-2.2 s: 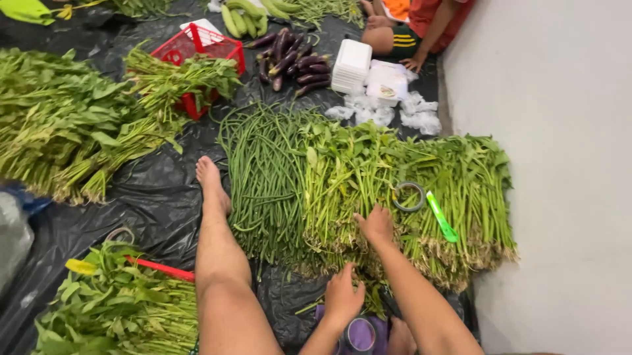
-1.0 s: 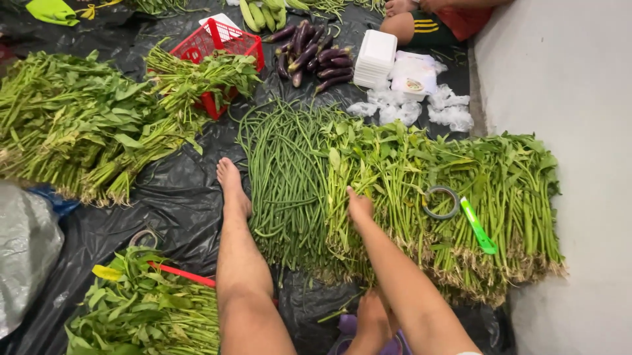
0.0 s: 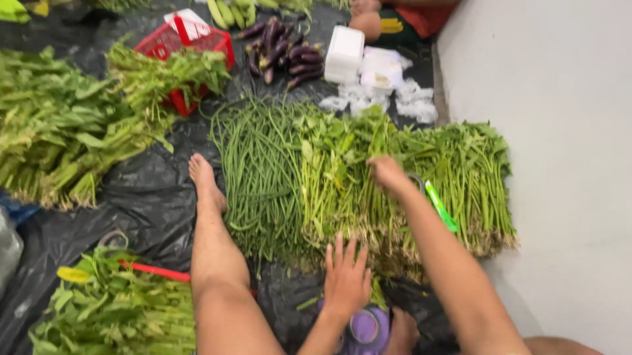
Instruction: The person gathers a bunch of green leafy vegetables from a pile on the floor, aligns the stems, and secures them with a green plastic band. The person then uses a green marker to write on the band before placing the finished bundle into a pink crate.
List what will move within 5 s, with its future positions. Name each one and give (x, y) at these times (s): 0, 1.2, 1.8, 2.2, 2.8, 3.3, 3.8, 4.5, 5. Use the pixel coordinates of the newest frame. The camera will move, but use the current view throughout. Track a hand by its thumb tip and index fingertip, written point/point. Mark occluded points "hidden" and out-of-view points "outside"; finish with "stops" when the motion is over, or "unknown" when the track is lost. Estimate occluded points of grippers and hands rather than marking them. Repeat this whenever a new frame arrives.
bunch of leafy green stalks: hidden hidden hidden hidden hidden hidden hidden (371, 174) (384, 175)
right hand: (371, 160)/(367, 167) (388, 282)/(377, 273) (366, 239)/(363, 243) (358, 192)/(381, 190) (326, 169)/(368, 183) (349, 180)/(360, 175) (370, 189)/(372, 195) (364, 194)/(382, 183) (385, 178)/(380, 186)

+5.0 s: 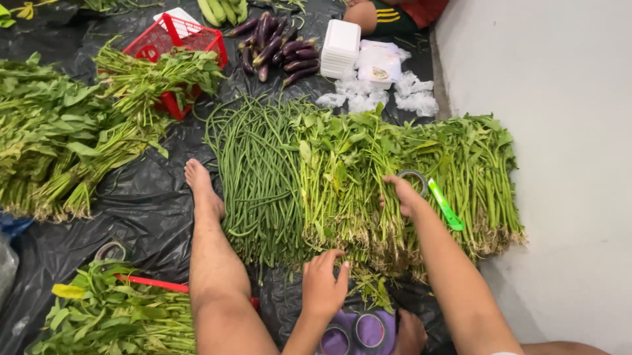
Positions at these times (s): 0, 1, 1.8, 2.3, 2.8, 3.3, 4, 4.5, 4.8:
bunch of leafy green stalks: (385, 173) (418, 129) (408, 199) (454, 205) (455, 207) (474, 210) (530, 221) (513, 217) (456, 219)
single leafy green stalk: hidden hidden hidden hidden (442, 218) (449, 227) (375, 222) (321, 188) (365, 172)
left hand: (196, 172)/(190, 165) (359, 264)/(365, 249) (420, 237)/(410, 232) (442, 237)/(445, 242) (437, 236)/(439, 233) (439, 255)/(448, 251) (384, 256)/(389, 250) (333, 215)/(340, 210) (384, 229)/(396, 226)
right hand: (386, 177)/(381, 184) (405, 169)/(406, 160) (418, 246)/(407, 226) (448, 229)/(444, 218) (437, 229)/(431, 210) (469, 221)/(456, 214) (519, 219)/(511, 209) (498, 216)/(489, 212) (455, 221)/(446, 217)

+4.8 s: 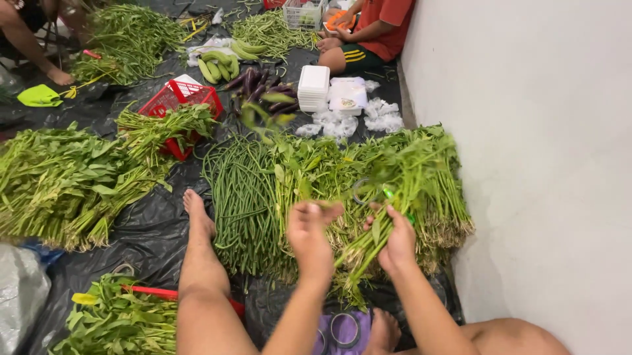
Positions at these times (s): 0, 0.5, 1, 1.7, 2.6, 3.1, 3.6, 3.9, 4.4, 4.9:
bunch of leafy green stalks: (395, 205) (403, 201) (404, 200) (378, 194) (353, 219) (347, 224) (301, 199) (313, 196) (328, 189) (325, 185)
left hand: (312, 206)/(320, 203) (352, 243)/(354, 242) (351, 233)/(355, 235) (364, 236)/(355, 217) (357, 249)/(361, 232) (359, 249)/(360, 237) (328, 207)/(329, 201) (347, 211)/(344, 197) (362, 215)/(357, 197) (368, 221)/(360, 195)
right hand: (393, 206)/(387, 205) (398, 203)/(387, 200) (388, 206)/(397, 200) (364, 220)/(363, 208) (365, 219)/(366, 238) (360, 216)/(368, 200) (368, 249)/(348, 225) (396, 243)/(368, 228) (415, 254)/(384, 233) (416, 239)/(387, 220)

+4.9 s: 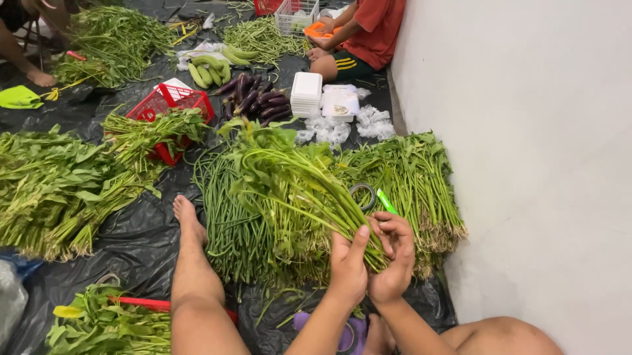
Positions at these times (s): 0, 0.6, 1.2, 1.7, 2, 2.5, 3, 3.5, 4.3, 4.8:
bunch of leafy green stalks: (316, 192) (342, 182) (355, 197) (375, 197) (380, 202) (380, 205) (372, 210) (355, 227) (323, 214) (336, 223)
left hand: (360, 228)/(351, 202) (350, 247)/(350, 234) (352, 267)/(344, 236) (363, 273)/(348, 258) (361, 274)/(349, 265) (362, 263)/(355, 251) (360, 267)/(367, 249) (352, 266)/(358, 248) (324, 254)/(331, 237) (340, 254)/(347, 241)
right hand: (407, 245)/(379, 227) (337, 235)/(344, 218) (351, 236)/(349, 217) (364, 228)/(364, 211) (372, 221)/(379, 209) (370, 220)/(383, 203) (373, 220)/(375, 196) (376, 220)/(383, 190) (409, 204)/(404, 205) (341, 263)/(347, 255)

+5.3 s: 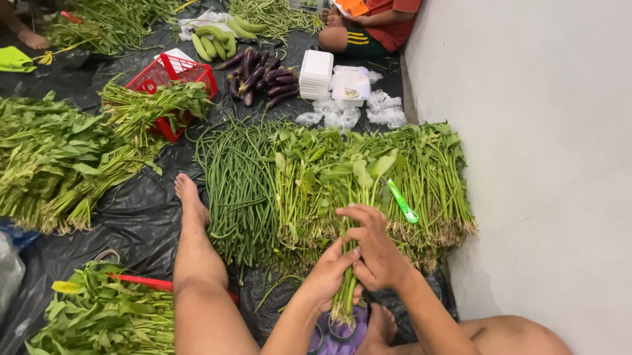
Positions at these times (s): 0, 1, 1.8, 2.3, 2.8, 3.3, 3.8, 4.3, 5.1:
bunch of leafy green stalks: (357, 222) (381, 221) (383, 227) (383, 234) (384, 230) (384, 230) (379, 231) (389, 225) (382, 210)
left hand: (357, 251)/(362, 236) (340, 257)/(338, 236) (321, 214)/(331, 203) (329, 215)/(345, 217) (332, 218)/(336, 229) (350, 228)/(341, 208) (341, 250)/(337, 240) (316, 254)/(308, 228) (352, 269)/(347, 238)
right hand: (353, 262)/(347, 241) (351, 230)/(341, 214) (365, 210)/(377, 218) (361, 218)/(367, 222) (368, 215)/(367, 217) (371, 219)/(368, 222) (364, 224)/(359, 224) (385, 218)/(379, 213) (351, 230)/(355, 228)

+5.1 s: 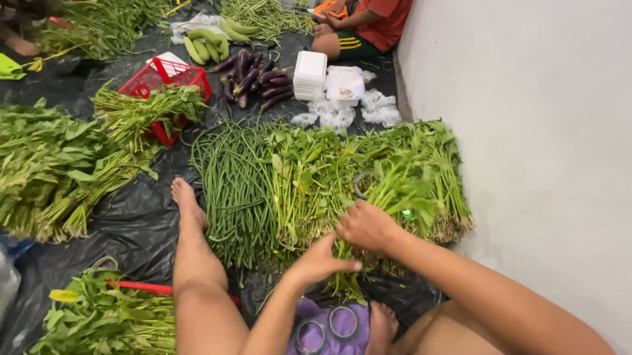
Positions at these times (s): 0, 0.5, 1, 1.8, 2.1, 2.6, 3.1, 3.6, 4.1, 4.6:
bunch of leafy green stalks: (380, 207) (372, 204) (374, 194) (281, 173) (283, 179) (308, 179) (314, 177) (332, 181) (353, 188) (375, 197)
roll of green tape: (366, 184) (366, 184) (366, 184) (366, 184) (371, 189) (370, 193) (382, 192) (363, 218) (365, 221) hidden
left hand: (352, 267)/(346, 236) (353, 245)/(345, 241) (355, 221)/(351, 215) (293, 190)/(294, 201) (293, 194)/(296, 203) (323, 209)/(320, 208) (326, 197)/(326, 212) (334, 199)/(339, 209) (358, 219)/(355, 223) (359, 241)/(353, 237)
right hand: (349, 228)/(353, 225) (342, 214)/(346, 218) (347, 192)/(354, 194) (380, 196)/(381, 191) (380, 218)/(380, 215) (375, 202)/(377, 199) (388, 193)/(392, 178) (369, 216)/(354, 197) (377, 219)/(351, 193) (372, 232)/(343, 208)

